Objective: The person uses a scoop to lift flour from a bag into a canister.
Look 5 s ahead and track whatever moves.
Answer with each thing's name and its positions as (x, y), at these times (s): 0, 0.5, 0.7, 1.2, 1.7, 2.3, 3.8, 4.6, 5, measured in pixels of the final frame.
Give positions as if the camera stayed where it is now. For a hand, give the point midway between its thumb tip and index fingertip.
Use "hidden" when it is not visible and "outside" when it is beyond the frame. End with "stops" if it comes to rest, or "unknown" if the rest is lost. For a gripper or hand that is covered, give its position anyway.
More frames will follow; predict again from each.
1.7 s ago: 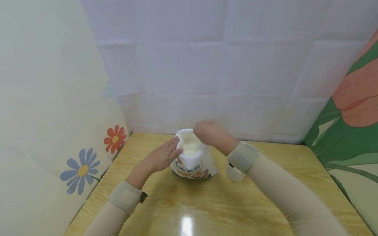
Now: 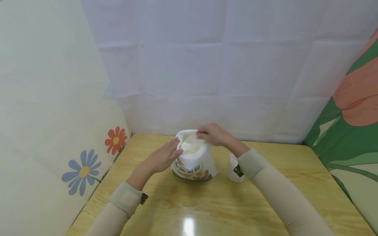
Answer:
translucent plastic scoop: (194, 140) (197, 139) (199, 138) (202, 137) (208, 134) (222, 133) (247, 136) (257, 140) (259, 143)
right hand: (198, 137) (207, 134) (210, 134) (214, 132) (222, 130) (237, 129) (265, 135) (275, 140) (277, 141)

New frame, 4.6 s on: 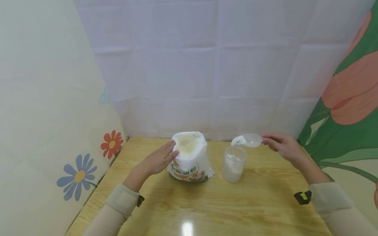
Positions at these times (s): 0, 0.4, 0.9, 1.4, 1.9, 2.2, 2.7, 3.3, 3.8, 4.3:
translucent plastic scoop: (249, 140) (251, 143) (250, 146) (248, 147) (246, 148) stops
right hand: (266, 139) (268, 141) (265, 143) (261, 143) (258, 144) (257, 144) (256, 143) (258, 142) (259, 142) (261, 147)

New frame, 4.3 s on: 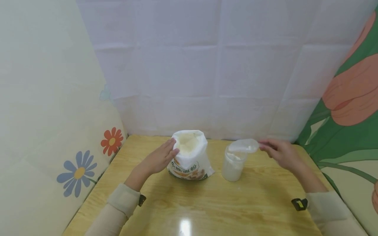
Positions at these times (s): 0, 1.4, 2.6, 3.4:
translucent plastic scoop: (246, 146) (268, 154) (266, 167) (263, 172)
right hand: (262, 147) (284, 159) (279, 174) (273, 183)

